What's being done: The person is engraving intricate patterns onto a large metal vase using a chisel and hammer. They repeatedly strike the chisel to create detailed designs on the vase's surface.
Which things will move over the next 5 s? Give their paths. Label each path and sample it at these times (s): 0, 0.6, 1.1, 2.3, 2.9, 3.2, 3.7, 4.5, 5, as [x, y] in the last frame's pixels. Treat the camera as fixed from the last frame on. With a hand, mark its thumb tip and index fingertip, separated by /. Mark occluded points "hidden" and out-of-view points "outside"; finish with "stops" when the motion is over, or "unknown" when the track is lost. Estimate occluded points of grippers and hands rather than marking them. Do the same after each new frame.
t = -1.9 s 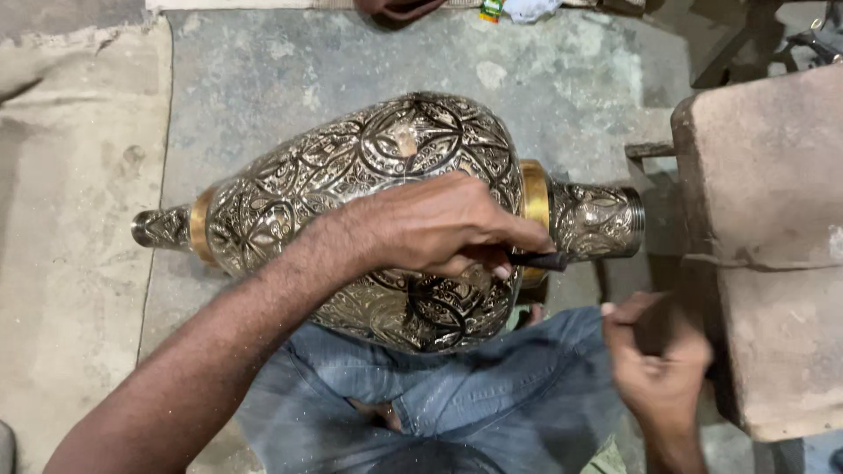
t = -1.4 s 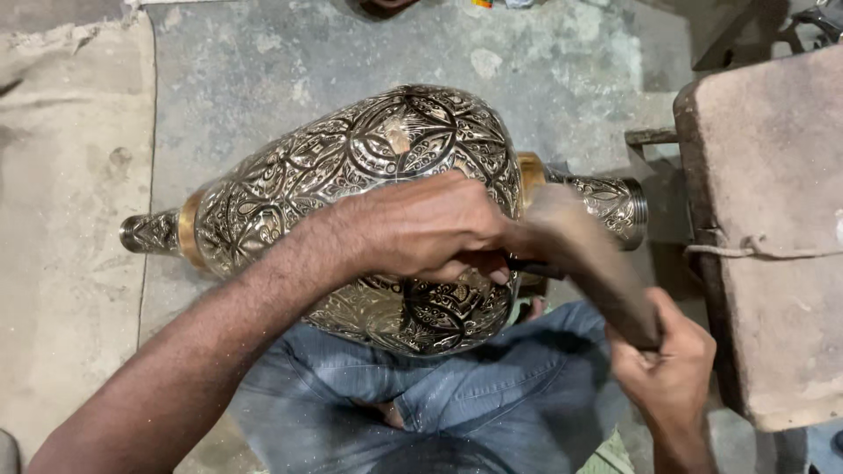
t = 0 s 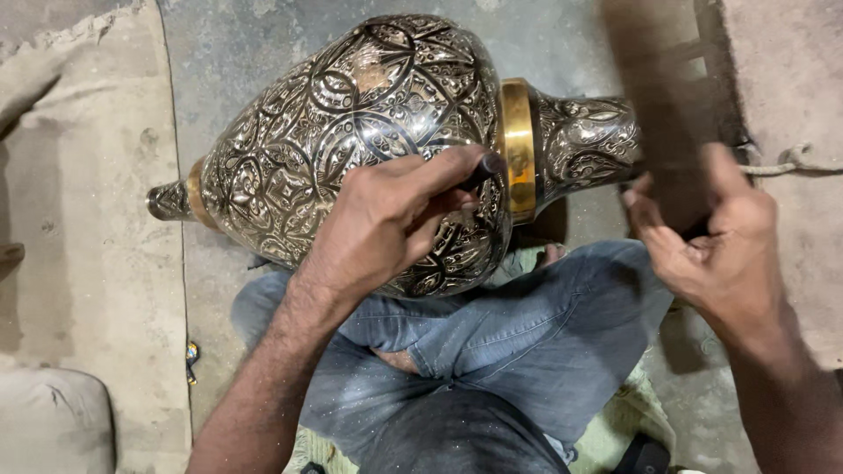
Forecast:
dark metal chisel: [479, 171] [481, 177] [484, 175] [475, 198] [473, 194] [473, 192] [326, 189] [86, 184] [249, 303]
wooden mallet stick: [665, 112] [705, 142] [668, 166] [548, 163] [516, 175] [619, 116] [522, 168] [590, 206] [503, 372]
left hand: [455, 196]/[477, 154] [459, 204]/[480, 167] [452, 194]/[482, 157] [460, 214]/[477, 185] [444, 220]/[471, 192] [441, 215]/[472, 190] [445, 212]/[473, 184] [109, 188]/[79, 168] [273, 271]/[219, 281]
right hand: [649, 209]/[654, 177] [676, 202]/[680, 192] [728, 234]/[720, 198] [657, 211]/[646, 179] [636, 219]/[636, 182] [639, 218]/[632, 186] [637, 213]/[636, 185] [649, 267]/[648, 232] [543, 409]/[536, 365]

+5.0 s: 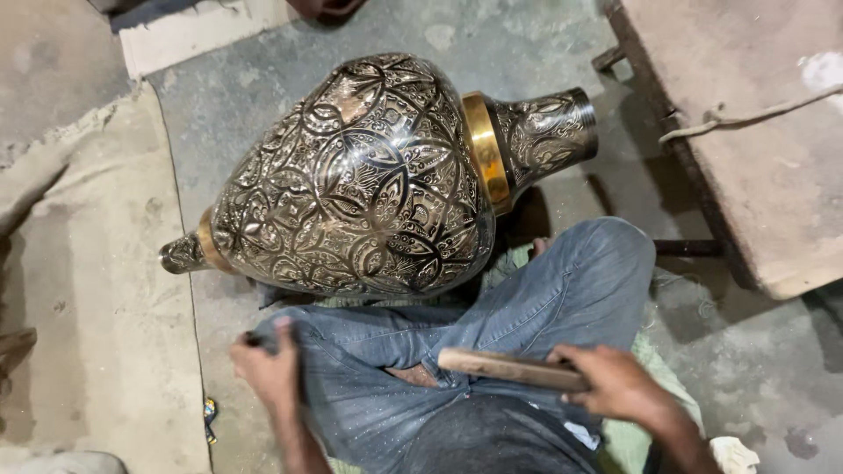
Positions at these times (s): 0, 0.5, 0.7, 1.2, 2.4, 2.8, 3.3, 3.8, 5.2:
dark metal chisel: [261, 341] [246, 361] [209, 383] [180, 284] [175, 287] [172, 285] [167, 293] [172, 296] [322, 237]
wooden mallet stick: [516, 370] [527, 388] [527, 388] [527, 388] [527, 388] [527, 388] [527, 388] [527, 388] [533, 379]
left hand: [281, 306]/[230, 324] [276, 340]/[249, 320] [229, 352]/[200, 342] [93, 275]/[152, 251] [70, 274]/[152, 232] [65, 286]/[140, 216] [66, 294]/[128, 235] [76, 276]/[145, 227] [336, 240]/[319, 219]
right hand: [562, 401]/[547, 359] [565, 295]/[568, 276] [584, 209]/[591, 183] [598, 97]/[582, 88] [630, 78]/[586, 76] [612, 29]/[564, 16] [637, 43]/[589, 43] [619, 29]/[572, 22] [585, 419]/[578, 379]

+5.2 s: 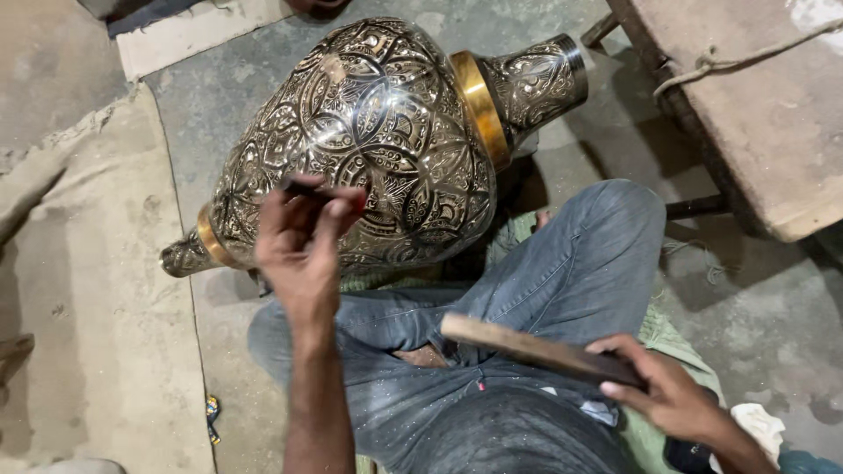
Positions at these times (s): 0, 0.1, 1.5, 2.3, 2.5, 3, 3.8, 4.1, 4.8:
dark metal chisel: [321, 194] [337, 183] [391, 233] [387, 220] [387, 220] [408, 173] [422, 168] [426, 166] [432, 168]
wooden mallet stick: [543, 353] [552, 341] [431, 185] [457, 178] [455, 169] [426, 141] [487, 152] [536, 158] [629, 189]
left hand: [335, 196]/[317, 175] [352, 185]/[337, 163] [390, 186]/[358, 164] [398, 191]/[402, 179] [408, 186]/[402, 176] [411, 173]/[415, 171] [420, 170]/[422, 136] [422, 172]/[427, 142] [432, 179]/[435, 154]
right hand: [598, 389]/[588, 350] [605, 386]/[591, 348] [604, 232]/[603, 192] [586, 219]/[585, 181] [592, 212]/[589, 174] [584, 198]/[572, 172] [583, 213]/[577, 177] [582, 181]/[587, 139] [661, 237]/[601, 219]

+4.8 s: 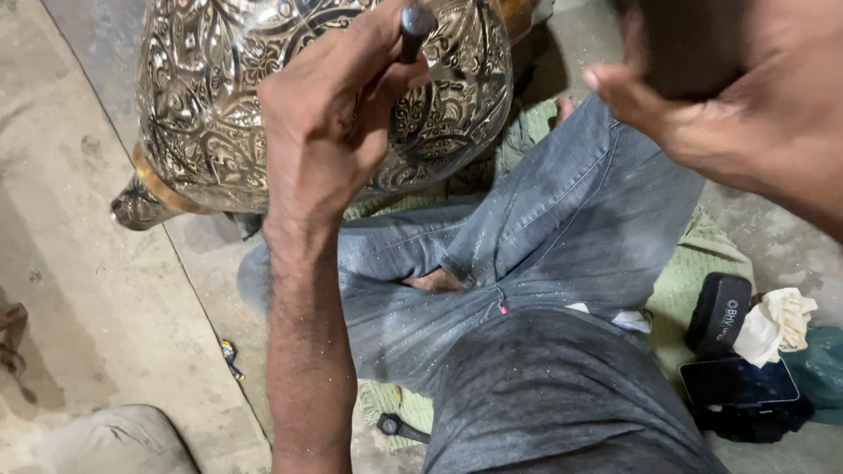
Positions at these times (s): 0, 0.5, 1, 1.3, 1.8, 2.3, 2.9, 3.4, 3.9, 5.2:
dark metal chisel: [411, 37] [416, 40] [394, 48] [400, 60] [398, 59] [403, 60] [108, 35] outside outside outside
wooden mallet stick: [685, 39] [658, 47] [700, 59] [551, 54] [674, 69] [724, 51] [580, 27] [654, 14] outside outside
left hand: [413, 55]/[412, 11] [414, 69]/[408, 33] [396, 64]/[385, 29] [395, 63]/[374, 21] [391, 55]/[394, 18] [396, 68]/[393, 42] [175, 42]/[115, 8] outside [436, 2]/outside outside
right hand: [715, 106]/[635, 91] [705, 99]/[645, 94] [712, 93]/[659, 90] [700, 98]/[654, 95] [710, 97]/[669, 98] [688, 126]/[684, 112] [684, 96]/[702, 63] [635, 133]/[647, 109] [695, 31]/outside outside

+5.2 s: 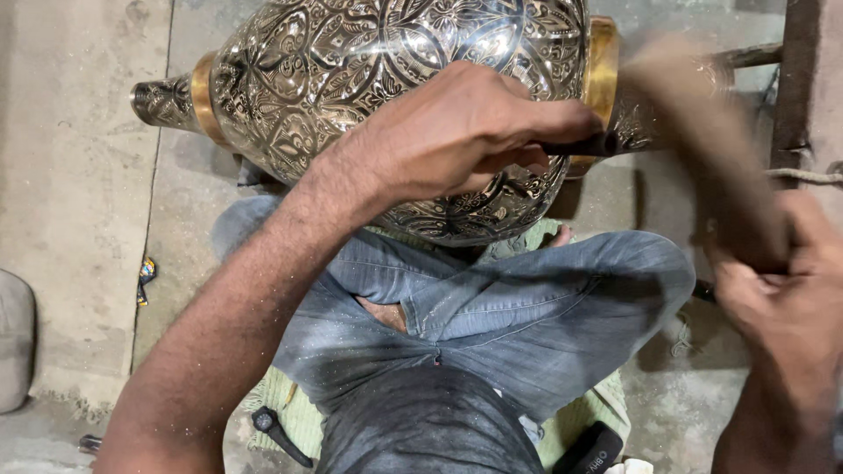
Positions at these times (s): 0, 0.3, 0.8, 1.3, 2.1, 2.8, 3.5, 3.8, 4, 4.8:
dark metal chisel: [569, 146] [574, 150] [577, 155] [584, 160] [593, 165] [594, 169] [594, 144] [585, 138] stops
wooden mallet stick: [711, 155] [752, 194] [793, 223] [713, 196] [842, 239] [706, 208] [665, 150] [660, 134] [636, 138] outside
left hand: [550, 152]/[595, 130] [551, 147]/[595, 135] [546, 147]/[607, 138] [563, 164]/[603, 158] [569, 160]/[624, 162] [569, 172]/[586, 168] [551, 135]/[622, 124] [533, 131]/[626, 108] [524, 141]/[615, 116] [544, 148]/[615, 122]
right hand: [711, 234]/[722, 234] [702, 243]/[720, 240] [685, 252]/[703, 254] [682, 239]/[700, 241] [679, 233]/[696, 234] [674, 226]/[697, 230] [667, 237]/[687, 210] [673, 233]/[691, 198] [684, 224]/[702, 190] [690, 205]/[719, 181]

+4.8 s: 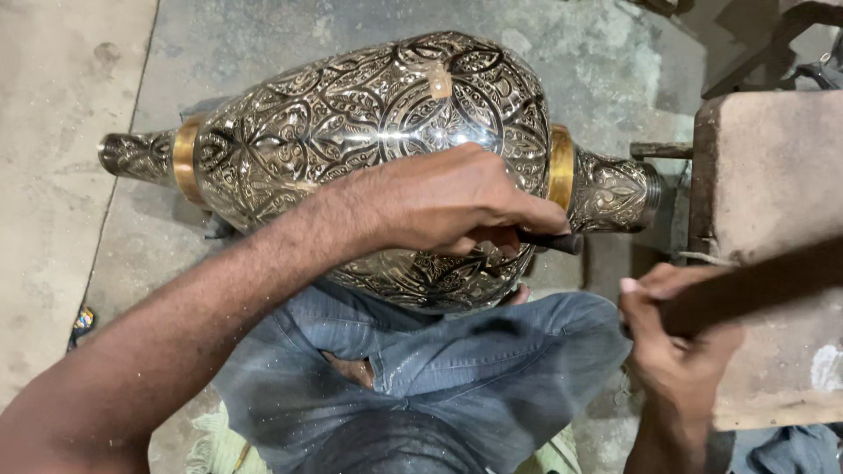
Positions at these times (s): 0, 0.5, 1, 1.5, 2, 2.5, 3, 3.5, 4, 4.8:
dark metal chisel: [543, 240] [543, 242] [545, 243] [541, 237] [514, 193] [541, 208] [535, 213] [522, 213] [524, 214] [537, 217]
wooden mallet stick: [757, 287] [717, 289] [716, 296] [642, 288] [652, 316] [589, 247] [556, 212] [570, 216] [566, 188] [570, 194]
left hand: [509, 242]/[566, 228] [510, 240]/[566, 235] [514, 234]/[565, 233] [513, 224]/[562, 226] [498, 201]/[521, 170] [528, 217]/[555, 195] [507, 227]/[543, 196] [499, 230]/[534, 197] [503, 229]/[532, 205] [515, 230]/[550, 201]
right hand: [622, 291]/[643, 276] [617, 289]/[637, 289] [662, 318]/[674, 314] [653, 339]/[662, 314] [568, 332]/[583, 323] [580, 322]/[592, 299] [592, 297]/[605, 269] [627, 276]/[631, 270] [635, 285]/[635, 264] [615, 279]/[619, 273]

